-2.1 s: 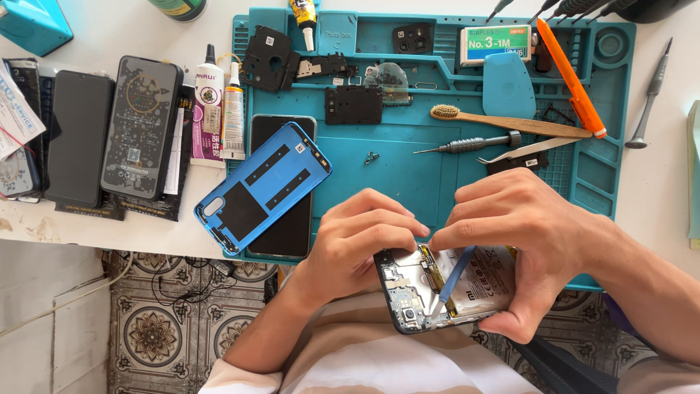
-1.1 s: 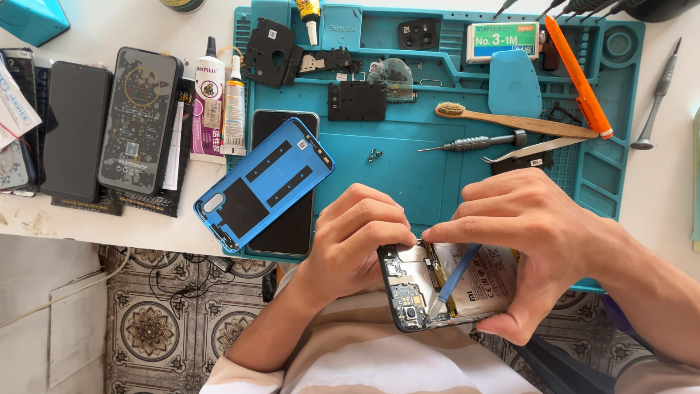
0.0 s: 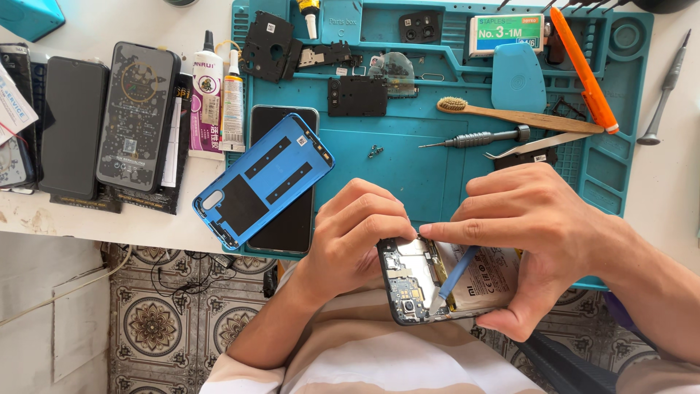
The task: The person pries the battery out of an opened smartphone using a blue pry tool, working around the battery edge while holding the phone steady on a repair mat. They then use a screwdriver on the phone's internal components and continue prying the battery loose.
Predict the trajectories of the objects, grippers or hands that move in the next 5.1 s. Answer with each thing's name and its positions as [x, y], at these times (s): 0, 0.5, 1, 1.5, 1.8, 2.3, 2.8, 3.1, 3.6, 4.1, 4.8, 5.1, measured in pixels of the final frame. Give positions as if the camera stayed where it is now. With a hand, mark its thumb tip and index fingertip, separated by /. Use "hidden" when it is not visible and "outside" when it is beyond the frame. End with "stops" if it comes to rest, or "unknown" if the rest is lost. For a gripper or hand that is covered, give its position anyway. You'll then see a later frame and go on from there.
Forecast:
opened smartphone with exposed battery: [453, 278] [455, 277] [455, 274] [456, 274] [459, 273] [458, 272] [459, 271] [459, 271] [457, 272] [460, 270] [454, 224] [441, 184]
blue pry tool: [458, 270] [461, 269] [459, 268] [461, 267] [463, 267] [461, 267] [460, 266] [459, 265] [460, 264] [456, 252] [449, 211] [468, 171]
left hand: [421, 243]/[408, 228] [426, 246]/[410, 228] [426, 245]/[410, 227] [427, 253]/[417, 230] [428, 253]/[414, 227] [425, 249]/[414, 226] [422, 248]/[415, 223] [421, 248]/[416, 225] [419, 249]/[418, 224] [424, 249]/[419, 233] [406, 205]/[398, 169] [414, 201]/[428, 159]
right hand: [480, 309]/[432, 230] [482, 307]/[433, 227] [482, 306]/[432, 226] [481, 304]/[434, 224] [482, 304]/[439, 228] [483, 304]/[438, 227] [482, 305]/[439, 228] [485, 306]/[439, 229] [481, 303]/[439, 228] [496, 304]/[442, 224] [452, 256]/[437, 175] [422, 218]/[448, 136]

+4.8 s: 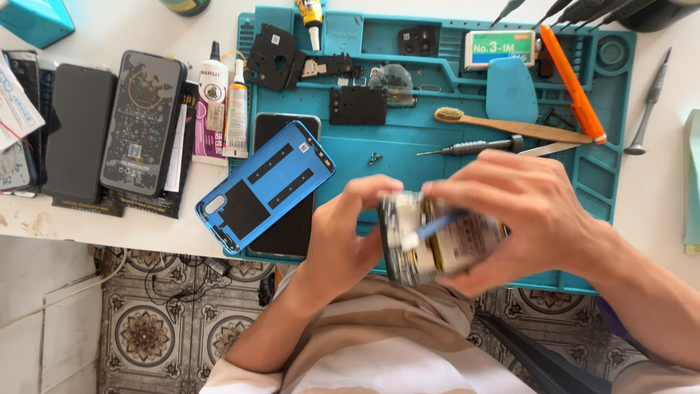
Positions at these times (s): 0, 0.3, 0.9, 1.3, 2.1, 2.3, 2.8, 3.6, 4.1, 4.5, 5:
opened smartphone with exposed battery: [446, 235] [434, 197] [414, 228] [413, 231] [410, 236] [409, 240] [406, 243] [412, 244] stops
blue pry tool: [442, 223] [460, 185] [499, 190] [488, 208] [480, 225] [477, 231] [474, 234] [488, 220] [487, 222] [474, 223] [483, 226]
left hand: [401, 217]/[393, 183] [408, 214]/[422, 173] [426, 219]/[410, 193] [434, 223]/[408, 197] [429, 225]/[399, 201] [429, 230]/[393, 202] [430, 235]/[391, 209] [437, 238]/[397, 210] stops
right hand: [445, 267]/[430, 189] [416, 229]/[440, 151] [453, 199]/[449, 189] [453, 207]/[453, 195] [454, 219]/[449, 205] [451, 223]/[450, 212] [448, 225]/[447, 215] [453, 226]/[463, 222] [454, 226]/[464, 219] [461, 225]/[458, 216] [456, 223]/[464, 218]

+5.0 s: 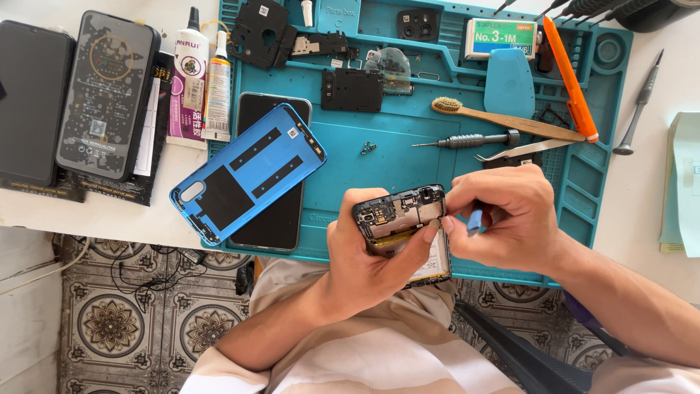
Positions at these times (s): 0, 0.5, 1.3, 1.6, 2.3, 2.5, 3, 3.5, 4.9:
opened smartphone with exposed battery: [406, 236] [406, 237] [401, 229] [399, 228] [395, 226] [393, 226] [393, 226] [394, 223] [405, 227]
blue pry tool: [476, 220] [487, 215] [467, 206] [463, 204] [449, 188] [448, 184] [436, 193] [434, 197] [449, 204]
left hand: [431, 230]/[395, 200] [430, 232]/[395, 203] [423, 215]/[390, 188] [422, 214]/[391, 188] [416, 211]/[387, 186] [415, 211]/[383, 182] [420, 214]/[381, 184] [416, 209]/[376, 181] [420, 215]/[389, 191]
right hand: [449, 216]/[458, 212] [452, 220]/[461, 214] [453, 212]/[442, 201] [447, 212]/[441, 198] [442, 215]/[435, 202] [439, 216]/[431, 200] [437, 228]/[432, 213] [435, 224]/[425, 206] [443, 208]/[446, 202]

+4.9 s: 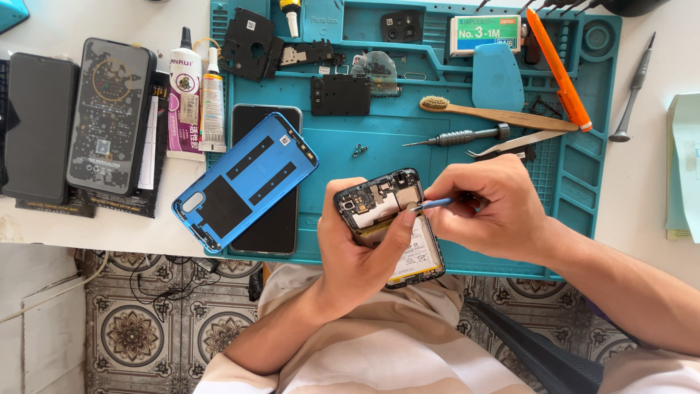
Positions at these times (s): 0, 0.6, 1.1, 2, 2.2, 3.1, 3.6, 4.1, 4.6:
opened smartphone with exposed battery: [390, 229] [398, 237] [402, 222] [402, 209] [399, 215] [399, 219] stops
blue pry tool: [440, 202] [457, 198] [440, 177] [405, 186] [398, 194] [396, 203] [425, 178] [458, 106] [458, 118]
left hand: [410, 215]/[378, 193] [416, 222]/[386, 198] [376, 198]/[368, 159] [346, 225]/[299, 159] [353, 234]/[323, 182] [362, 236]/[352, 239] [361, 243]/[351, 246] [365, 241]/[353, 241] [354, 127]/[328, 72]
right hand: [434, 207]/[437, 201] [441, 210]/[445, 205] [444, 202]/[432, 169] [432, 243]/[419, 176] [430, 248]/[414, 180] [422, 257]/[403, 181] [426, 186]/[436, 164] [457, 112]/[459, 98] [462, 127]/[467, 117]

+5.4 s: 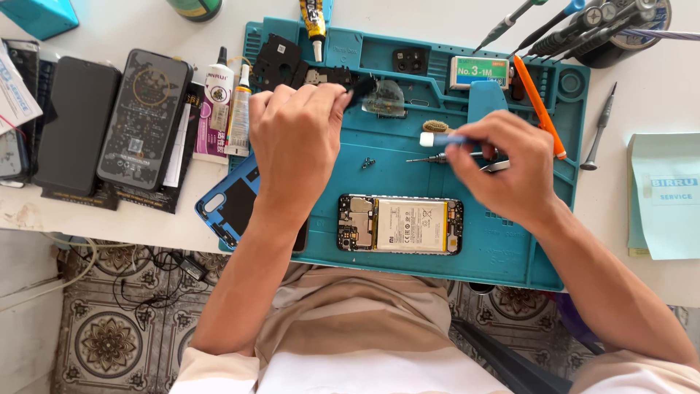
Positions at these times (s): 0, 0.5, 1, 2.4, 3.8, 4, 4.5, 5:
blue pry tool: [451, 140] [394, 263] [434, 238] [425, 225] [497, 174] [552, 185] [528, 206] [487, 229]
black rectangular motherboard cover: [357, 92] [334, 104] [358, 213] [356, 223] [349, 220] [343, 222] [353, 226] [355, 220]
small black speaker cover: hidden [490, 179] [490, 179] [490, 179] [490, 179] [490, 179] [522, 201] [461, 222]
left hand: [349, 96]/[340, 89] [328, 114]/[309, 142] [379, 230]/[366, 222] [360, 261]/[351, 209] [395, 251]/[372, 210] [397, 272]/[371, 212] [391, 267]/[381, 218] [441, 286]/[444, 229]
right hand: [451, 144]/[452, 134] [387, 284]/[371, 226] [428, 249]/[433, 210] [419, 240]/[425, 206] [493, 177]/[493, 157] [507, 194]/[542, 176] [498, 192]/[515, 196] [460, 229]/[473, 195]

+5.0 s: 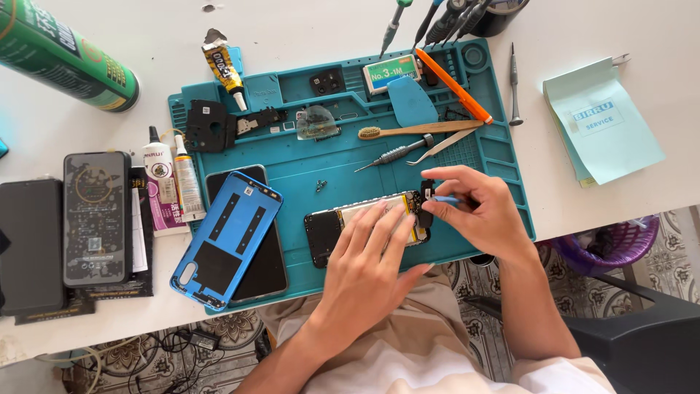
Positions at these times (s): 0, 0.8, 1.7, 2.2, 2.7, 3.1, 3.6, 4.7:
blue pry tool: [446, 199] [428, 212] [432, 239] [415, 164] [341, 111] [335, 107] stops
small black speaker cover: [427, 201] [419, 217] [420, 215] stops
gray precision screwdriver: [395, 154] [395, 154] [395, 154] [395, 154] [395, 154] [395, 154] [378, 140] [384, 125]
left hand: [424, 266]/[407, 212] [426, 258]/[406, 205] [428, 257]/[416, 201] [428, 256]/[408, 206] [416, 234]/[381, 198] [423, 253]/[378, 197] [373, 237]/[335, 207] [365, 236]/[351, 233]
right hand: [427, 208]/[426, 173] [422, 222]/[415, 189] [443, 247]/[427, 213] [453, 169]/[437, 153] [378, 132]/[356, 121] [380, 162]/[359, 143] [376, 154]/[367, 139] [371, 135]/[376, 121]

